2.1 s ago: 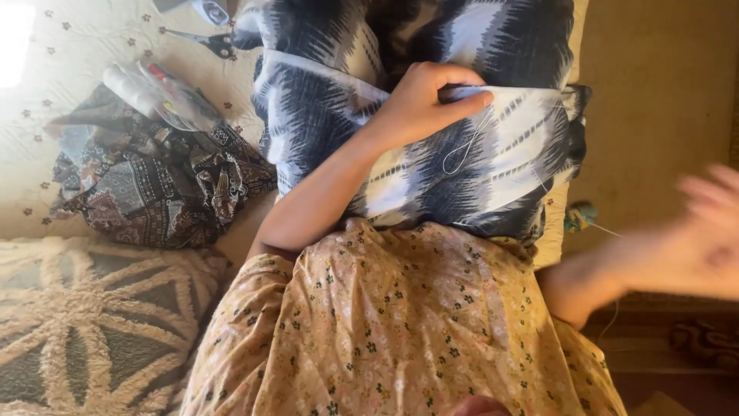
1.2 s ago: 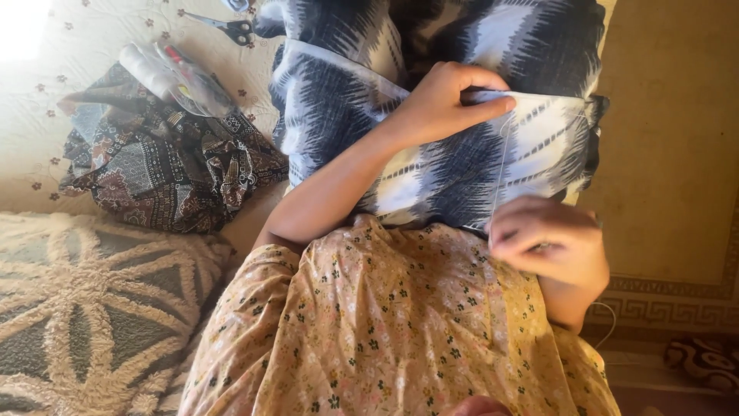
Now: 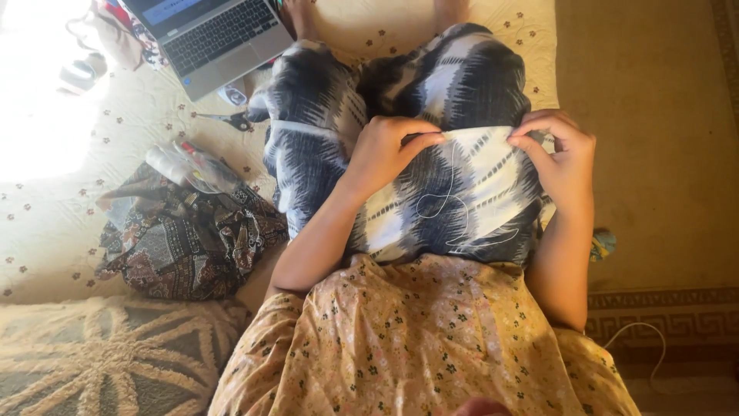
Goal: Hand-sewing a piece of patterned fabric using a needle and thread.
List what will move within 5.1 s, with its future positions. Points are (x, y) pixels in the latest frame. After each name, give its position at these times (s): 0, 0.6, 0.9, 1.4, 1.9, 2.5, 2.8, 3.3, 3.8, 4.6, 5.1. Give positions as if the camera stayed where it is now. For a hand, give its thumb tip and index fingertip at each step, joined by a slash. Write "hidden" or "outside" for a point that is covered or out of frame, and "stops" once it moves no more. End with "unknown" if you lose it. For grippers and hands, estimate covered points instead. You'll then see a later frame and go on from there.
navy and white patterned fabric: (425, 194) (425, 201) (410, 199) (419, 227) (415, 215) (401, 218) (398, 222) (398, 197) (406, 190) (399, 190) (403, 183)
sewing needle with white thread: (509, 140) (531, 142) (526, 146) (556, 171) (523, 156) (540, 165) (552, 177) (501, 137) (507, 130) (517, 164) (452, 133)
left hand: (441, 137)/(444, 133) (404, 160)/(400, 146) (328, 154)/(324, 152) (238, 190)/(243, 188) (257, 172)/(256, 176) (225, 187)/(234, 203) (199, 188)/(211, 201) (230, 123)/(242, 111) (419, 141)/(415, 132) (430, 136)/(427, 136) (432, 126)/(433, 127)
right hand: (507, 135)/(516, 135) (532, 132)/(536, 138) (529, 141)/(532, 146) (561, 161)/(563, 172) (526, 147)/(529, 157) (540, 150)/(543, 164) (562, 160)/(559, 179) (500, 124)/(506, 133) (504, 118)/(511, 127) (519, 146)/(520, 158) (456, 131)/(453, 126)

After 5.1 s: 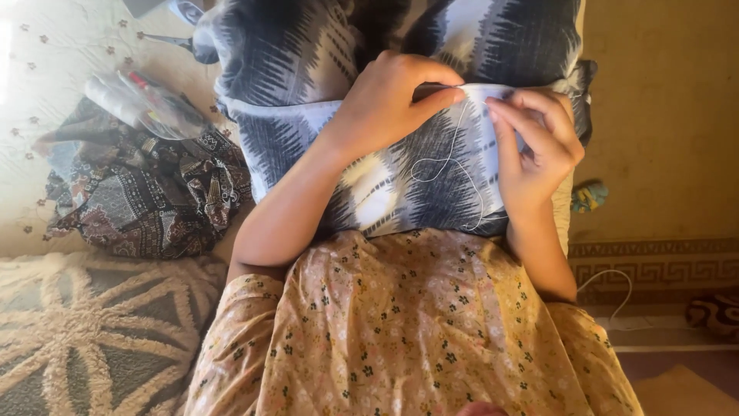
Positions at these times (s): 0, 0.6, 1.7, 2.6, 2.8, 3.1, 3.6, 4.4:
sewing needle with white thread: (488, 106) (477, 105) (469, 96) (473, 108) (472, 109) (472, 108) (482, 105) (471, 110)
right hand: (493, 104)/(491, 97) (484, 104)/(481, 97) (474, 91)/(475, 87) (482, 96)/(477, 103) (477, 98)/(477, 102) (469, 95)/(484, 96) (483, 91)/(491, 101) (466, 109)/(479, 101)

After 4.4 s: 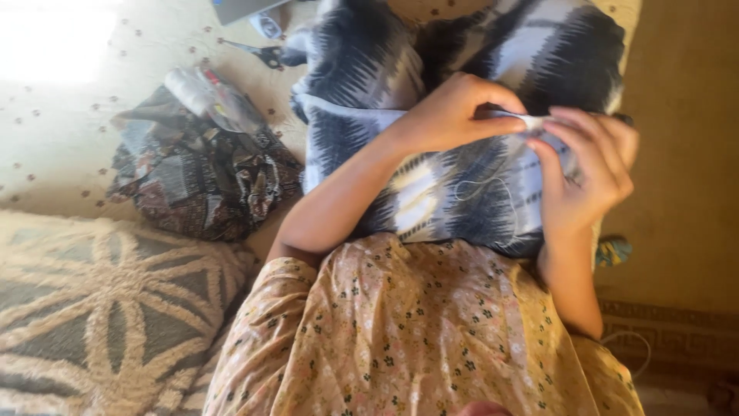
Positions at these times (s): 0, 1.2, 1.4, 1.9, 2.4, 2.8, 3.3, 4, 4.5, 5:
navy and white patterned fabric: (460, 183) (460, 180) (465, 177) (462, 176) (462, 178) (463, 179) (464, 176) (468, 176) stops
sewing needle with white thread: (531, 134) (707, 243) (586, 176) (512, 175) (505, 319) (504, 319) (513, 234) (524, 126) (524, 124) (521, 119)
left hand: (524, 130)/(525, 126) (522, 120)/(528, 119) (524, 119)/(526, 123) (522, 120)/(522, 123) (520, 120)/(521, 121) (519, 118)/(520, 118) (514, 114)/(512, 113) stops
right hand: (528, 132)/(540, 127) outside (604, 176)/(597, 176) (512, 172)/(519, 178) (512, 333)/(510, 332) (526, 348)/(517, 340) unknown

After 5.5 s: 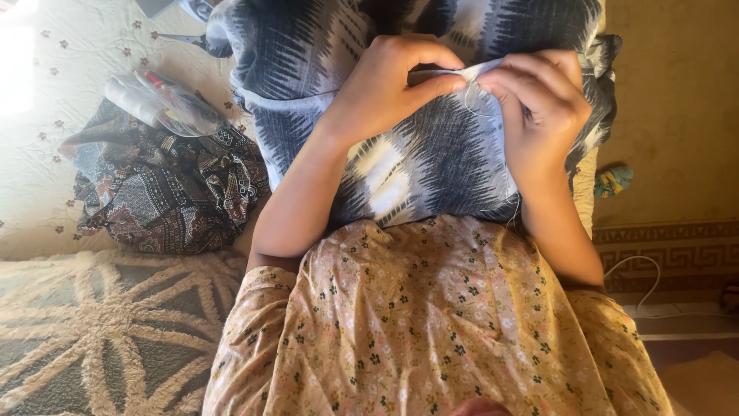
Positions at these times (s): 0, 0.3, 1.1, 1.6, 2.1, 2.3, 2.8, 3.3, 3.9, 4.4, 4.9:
sewing needle with white thread: (475, 82) (475, 85) (473, 87) (476, 85) (478, 93) (478, 93) (481, 89) (481, 85) (458, 101) (659, 115) (485, 130)
right hand: (483, 68)/(479, 71) (482, 75)/(480, 77) (478, 75)/(479, 78) (479, 71)/(484, 74) (481, 75)/(486, 80) (475, 80)/(489, 73) (487, 67)/(491, 75) (484, 66)/(490, 72) (462, 96)/(463, 97) (732, 121)/(728, 122) (487, 128)/(499, 126)

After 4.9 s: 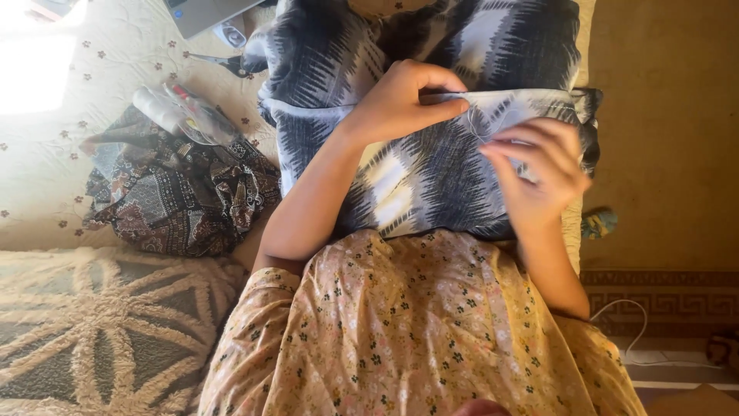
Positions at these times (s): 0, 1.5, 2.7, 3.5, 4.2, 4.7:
sewing needle with white thread: (483, 148) (574, 120) (467, 102) (463, 102) (467, 114) (465, 119)
left hand: (467, 104)/(468, 110) (461, 99)/(465, 98) (455, 99)/(455, 94) (455, 98)/(453, 95) (459, 111)/(460, 106) (461, 113)/(464, 110)
right hand: (485, 146)/(495, 145) (570, 117)/(581, 128) (470, 101)/(471, 102) (465, 99)/(468, 98) (474, 100)/(472, 106) (471, 102)/(470, 114)

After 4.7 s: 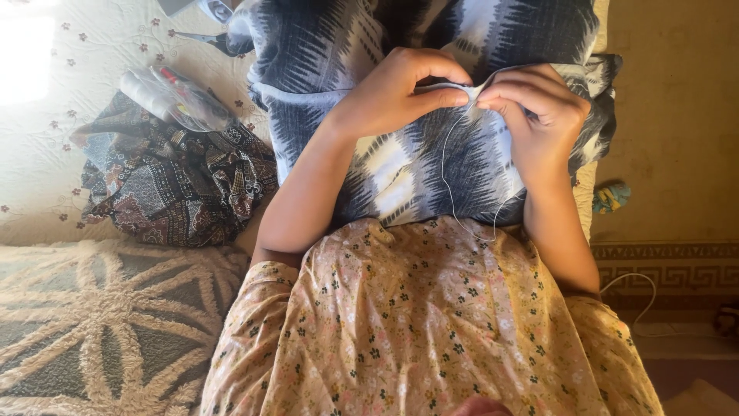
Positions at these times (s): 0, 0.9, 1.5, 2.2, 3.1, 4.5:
sewing needle with white thread: (475, 103) (478, 99) (471, 109) (655, 217) (443, 238) (467, 87)
left hand: (470, 97)/(473, 93) (471, 96)/(472, 91) (469, 92)/(468, 91) (461, 84)/(462, 86) (463, 86)/(465, 91) (457, 81)/(456, 79)
right hand: (481, 83)/(479, 97) (480, 84)/(483, 94) (473, 116)/(475, 115) (700, 151)/(682, 161) (449, 251)/(450, 248) (468, 90)/(471, 84)

